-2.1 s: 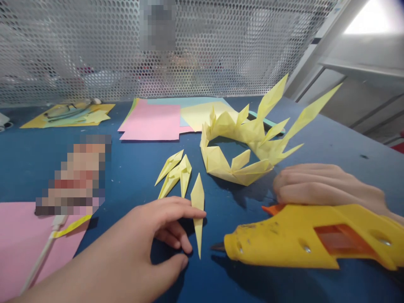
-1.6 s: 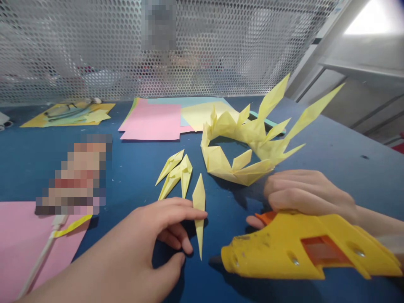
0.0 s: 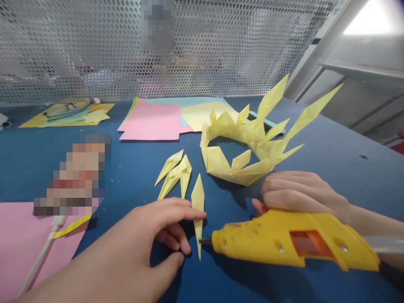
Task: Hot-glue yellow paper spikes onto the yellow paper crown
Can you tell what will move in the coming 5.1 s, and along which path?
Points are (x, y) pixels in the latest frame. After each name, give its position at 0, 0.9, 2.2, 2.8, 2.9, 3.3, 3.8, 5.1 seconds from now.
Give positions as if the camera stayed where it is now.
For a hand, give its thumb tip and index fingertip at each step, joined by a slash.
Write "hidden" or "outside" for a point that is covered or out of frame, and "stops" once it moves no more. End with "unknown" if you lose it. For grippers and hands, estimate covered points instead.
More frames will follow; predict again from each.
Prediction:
yellow hot glue gun: (294, 238) (289, 235) (287, 233) (287, 231) (291, 241) (295, 256) (300, 270) (311, 252)
left hand: (175, 247)/(201, 217) (177, 247)/(202, 218) (175, 246)/(202, 216) (175, 244)/(200, 213) (176, 244)/(199, 214) (179, 248)/(200, 216) (179, 250)/(200, 216) (180, 265)/(201, 215)
right hand: (257, 202)/(266, 213) (258, 201)/(262, 212) (256, 202)/(263, 213) (255, 200)/(263, 211) (256, 203)/(265, 216) (256, 207)/(263, 219) (258, 214)/(263, 224) (261, 197)/(275, 212)

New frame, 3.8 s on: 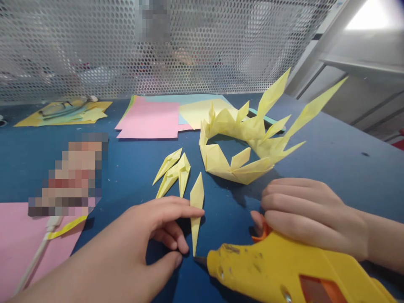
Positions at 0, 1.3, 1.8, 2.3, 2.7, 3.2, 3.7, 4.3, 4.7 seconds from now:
yellow hot glue gun: (300, 274) (307, 252) hidden outside (377, 113) stops
yellow paper spike: (196, 207) (197, 205) (176, 195) (280, 77) (270, 99) (265, 113) (269, 129) (271, 137) (263, 141)
yellow paper crown: (241, 146) (241, 146) (241, 146) (241, 146) (241, 146) (242, 152) stops
left hand: (176, 251)/(198, 216) (176, 267)/(199, 215) (181, 201)/(166, 202) unknown
right hand: (257, 214)/(262, 224) (260, 197)/(275, 212) (327, 144)/(367, 142) unknown

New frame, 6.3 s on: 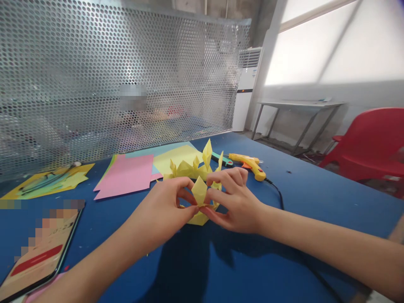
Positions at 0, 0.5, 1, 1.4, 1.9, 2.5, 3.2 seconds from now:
yellow paper spike: (200, 194) (200, 194) (200, 194) (199, 195) (202, 192) (228, 179) (219, 160)
yellow paper crown: (196, 196) (196, 196) (196, 197) (196, 196) (191, 189) (188, 191) (192, 182)
left hand: (200, 207)/(203, 202) (200, 207)/(198, 200) (204, 208)/(197, 197) (202, 210)/(195, 201) (178, 179)/(168, 177) (151, 215)/(139, 217) (147, 232)/(129, 240)
right hand: (203, 203)/(207, 202) (203, 204)/(209, 203) (206, 202)/(208, 203) (204, 202)/(206, 202) (204, 209)/(211, 201) (215, 186)/(215, 187) (223, 167)/(228, 164)

